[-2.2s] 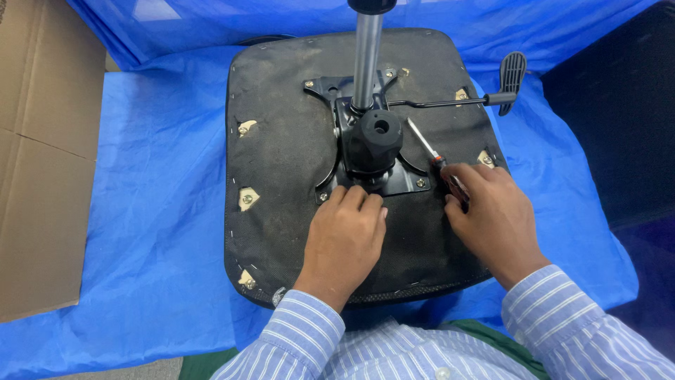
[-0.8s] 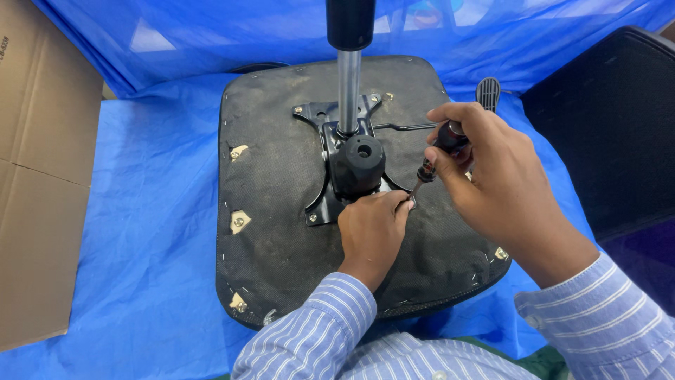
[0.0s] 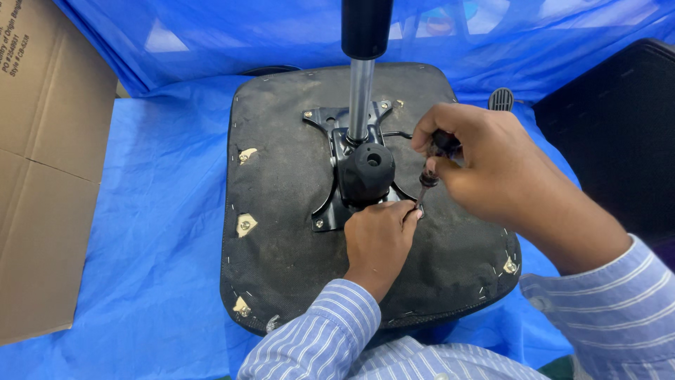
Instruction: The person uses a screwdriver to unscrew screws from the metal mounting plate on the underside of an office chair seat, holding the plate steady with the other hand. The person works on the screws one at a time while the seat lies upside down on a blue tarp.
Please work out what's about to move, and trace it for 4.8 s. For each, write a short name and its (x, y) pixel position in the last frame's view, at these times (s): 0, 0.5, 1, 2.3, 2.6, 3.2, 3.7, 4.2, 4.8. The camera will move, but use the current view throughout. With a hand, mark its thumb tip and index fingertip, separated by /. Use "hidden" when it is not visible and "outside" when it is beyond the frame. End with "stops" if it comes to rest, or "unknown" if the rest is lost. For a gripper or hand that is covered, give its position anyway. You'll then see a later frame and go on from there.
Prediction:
screwdriver with dark red and black handle: (433, 165) (449, 162) (440, 169) (439, 170) (443, 174) (445, 169) (446, 176) (443, 169) (438, 170)
right hand: (424, 162)/(420, 142) (441, 150)/(445, 129) (420, 172)/(429, 134) (433, 169)/(424, 137) (434, 166)/(429, 148) (444, 173)/(438, 146) (452, 172)/(443, 147) (433, 168)/(429, 133) (420, 163)/(421, 136)

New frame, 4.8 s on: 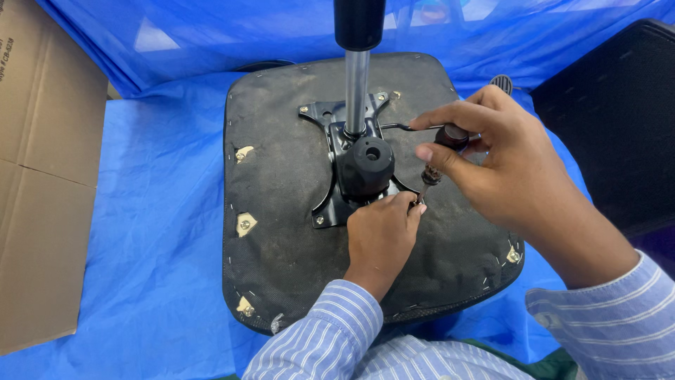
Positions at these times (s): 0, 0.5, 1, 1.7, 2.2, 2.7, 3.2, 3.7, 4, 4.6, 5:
screwdriver with dark red and black handle: (438, 164) (441, 162) (442, 168) (449, 170) (442, 163) (447, 161) (459, 162) (444, 175) (433, 164) (456, 167) (451, 167)
right hand: (420, 157)/(419, 129) (428, 149)/(421, 128) (444, 154)/(422, 148) (433, 163)/(433, 136) (437, 159)/(427, 141) (445, 159)/(436, 138) (459, 155)/(456, 139) (447, 179)/(455, 148) (437, 163)/(438, 130) (456, 167)/(448, 142) (445, 148)/(453, 135)

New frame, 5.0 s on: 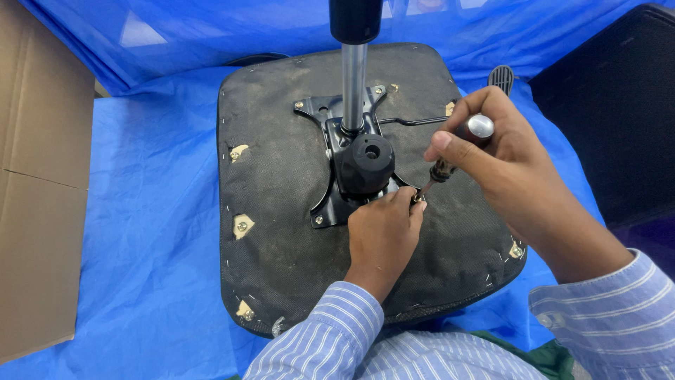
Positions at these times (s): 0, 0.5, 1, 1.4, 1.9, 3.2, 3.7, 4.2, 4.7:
right hand: (443, 142)/(452, 129) (432, 166)/(446, 130) (432, 151)/(431, 139) (457, 148)/(450, 123) (448, 151)/(442, 126) (456, 146)/(452, 121) (459, 152)/(451, 123) (458, 155)/(445, 134) (464, 154)/(445, 140)

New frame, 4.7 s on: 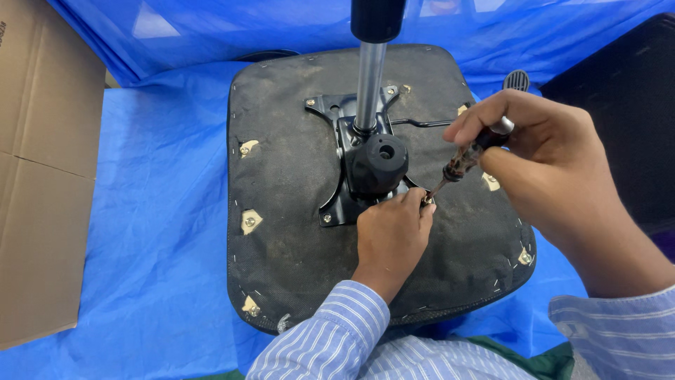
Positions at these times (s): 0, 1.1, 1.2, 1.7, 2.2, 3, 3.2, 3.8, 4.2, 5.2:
right hand: (479, 157)/(461, 142) (491, 166)/(478, 132) (492, 167)/(482, 138) (460, 157)/(466, 126) (477, 157)/(468, 129) (470, 155)/(458, 122) (458, 153)/(451, 121) (461, 152)/(454, 116) (455, 157)/(448, 120) (456, 150)/(460, 136)

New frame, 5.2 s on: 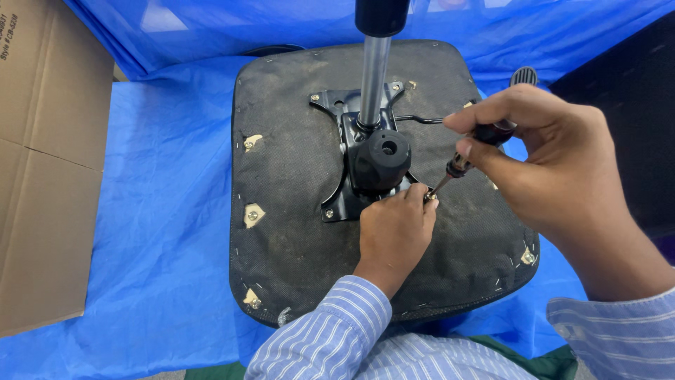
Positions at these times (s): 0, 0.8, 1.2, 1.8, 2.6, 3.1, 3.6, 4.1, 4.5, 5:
right hand: (459, 145)/(463, 131) (456, 157)/(466, 119) (460, 166)/(463, 138) (484, 166)/(477, 141) (469, 157)/(481, 130) (460, 156)/(475, 133) (462, 152)/(461, 117) (462, 157)/(470, 123) (472, 152)/(477, 121) (472, 155)/(479, 123)

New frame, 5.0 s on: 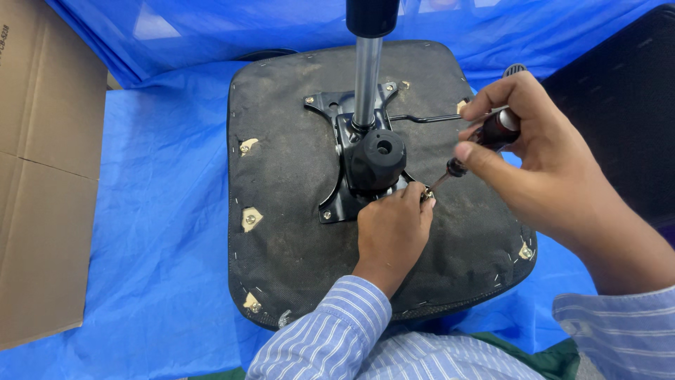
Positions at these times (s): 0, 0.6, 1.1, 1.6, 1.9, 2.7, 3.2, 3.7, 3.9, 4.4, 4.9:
right hand: (467, 154)/(472, 123) (472, 155)/(475, 123) (447, 168)/(458, 140) (467, 152)/(478, 129) (465, 162)/(474, 128) (468, 154)/(482, 116) (470, 139)/(469, 115) (454, 151)/(483, 125) (460, 153)/(497, 119) (477, 145)/(477, 117) (473, 140)/(486, 105)

